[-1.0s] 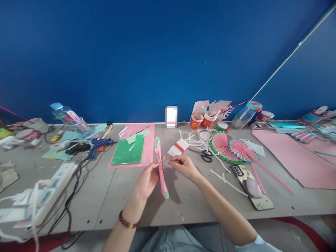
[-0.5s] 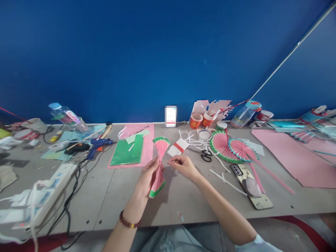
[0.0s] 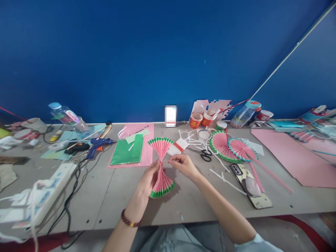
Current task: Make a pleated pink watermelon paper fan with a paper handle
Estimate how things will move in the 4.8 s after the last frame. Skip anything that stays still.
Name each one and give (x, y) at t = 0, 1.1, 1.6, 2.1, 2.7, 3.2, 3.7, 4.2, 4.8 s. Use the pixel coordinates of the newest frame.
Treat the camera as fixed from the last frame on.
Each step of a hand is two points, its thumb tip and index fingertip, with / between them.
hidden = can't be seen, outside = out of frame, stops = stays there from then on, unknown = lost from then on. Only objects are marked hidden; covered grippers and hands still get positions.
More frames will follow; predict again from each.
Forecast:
pleated pink paper with green edges: (161, 165) (167, 166) (169, 166) (168, 165) (166, 162) (167, 161) (168, 162) (170, 159) (160, 156)
left hand: (161, 162)/(159, 164) (167, 165)/(166, 166) (168, 164)/(169, 164) (168, 163)/(168, 166) (169, 161)/(169, 162) (167, 163)/(168, 166) (169, 166)/(170, 167) (171, 161)/(171, 159) (163, 155)/(165, 156)

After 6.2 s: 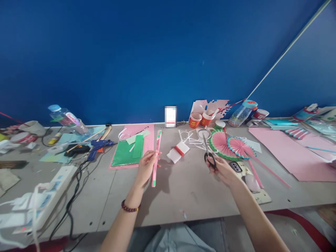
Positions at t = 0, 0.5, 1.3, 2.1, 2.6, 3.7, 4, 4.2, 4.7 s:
black-handled scissors: (208, 153) (168, 179) (168, 172) (169, 171) stops
right hand: (206, 157)/(207, 162) (173, 176)/(167, 191) (171, 169)/(168, 182) (171, 168)/(169, 182) (174, 166)/(168, 181) (172, 168)/(169, 181) (174, 167)/(169, 181) (175, 166)/(169, 181) (175, 166)/(165, 183)

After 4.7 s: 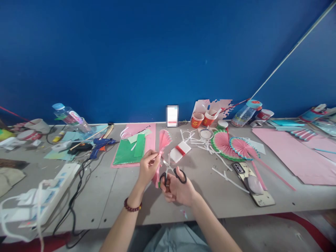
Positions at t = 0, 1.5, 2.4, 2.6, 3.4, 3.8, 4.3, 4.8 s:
pleated pink paper with green edges: (160, 155) (161, 156) (161, 156) (161, 156) (161, 156) (161, 156) (161, 156) (149, 151)
black-handled scissors: (169, 169) (174, 169) (174, 168) (174, 167) (174, 168) (174, 170) (174, 172) (177, 169)
left hand: (161, 156)/(164, 159) (162, 158)/(165, 161) (162, 158)/(164, 161) (162, 158)/(164, 161) (162, 158)/(164, 161) (162, 158)/(164, 161) (162, 158)/(165, 161) (148, 149)/(151, 149)
right hand: (177, 166)/(166, 182) (178, 167)/(171, 179) (179, 167)/(172, 179) (180, 166)/(172, 179) (178, 167)/(171, 179) (177, 168)/(173, 180) (177, 168)/(174, 180) (186, 168)/(174, 184)

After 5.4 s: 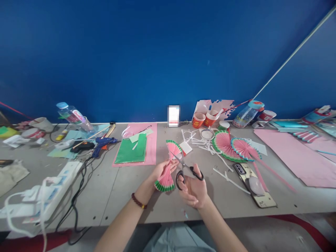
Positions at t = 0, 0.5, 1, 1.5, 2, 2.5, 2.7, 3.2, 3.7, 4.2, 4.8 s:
pleated pink paper with green edges: (161, 157) (168, 161) (163, 157) (161, 156) (158, 157) (157, 155) (159, 155) (166, 158) stops
black-handled scissors: (184, 165) (217, 159) (211, 163) (205, 159) stops
white card wound with red thread: (183, 150) (183, 150) (183, 150) (183, 150) (176, 150) (173, 136) stops
right hand: (193, 163)/(183, 180) (218, 161)/(211, 169) (207, 165)/(215, 169) (206, 163)/(208, 161) (181, 156)/(175, 151) (172, 141)/(169, 142) (168, 154)/(166, 153) (166, 157)/(166, 158) stops

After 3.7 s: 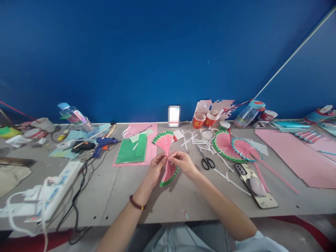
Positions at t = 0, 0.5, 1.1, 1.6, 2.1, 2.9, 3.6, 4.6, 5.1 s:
pleated pink paper with green edges: (167, 157) (167, 157) (167, 158) (166, 157) (164, 155) (165, 156) (164, 155) (175, 176) (169, 153)
left hand: (166, 158)/(167, 154) (167, 157)/(166, 155) (166, 155)/(168, 154) (165, 155)/(169, 153) (163, 154)/(167, 152) (164, 154)/(168, 153) (164, 156)/(167, 158) (177, 175)/(174, 154) (170, 151)/(169, 148)
right hand: (168, 158)/(170, 160) (168, 158)/(170, 159) (169, 158)/(169, 158) (168, 159)/(169, 159) (171, 156)/(172, 158) (173, 154)/(173, 156) (174, 159)/(171, 162) (174, 172)/(175, 170) (173, 154)/(174, 157)

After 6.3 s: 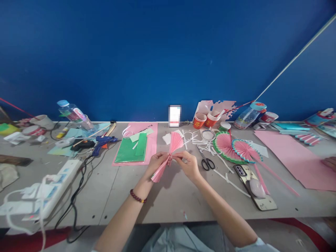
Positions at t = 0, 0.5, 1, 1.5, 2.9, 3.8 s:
left hand: (170, 153)/(169, 157) (172, 154)/(170, 155) (172, 155)/(168, 158) (170, 153)/(169, 155) (175, 159)/(175, 158) (176, 162)/(176, 161)

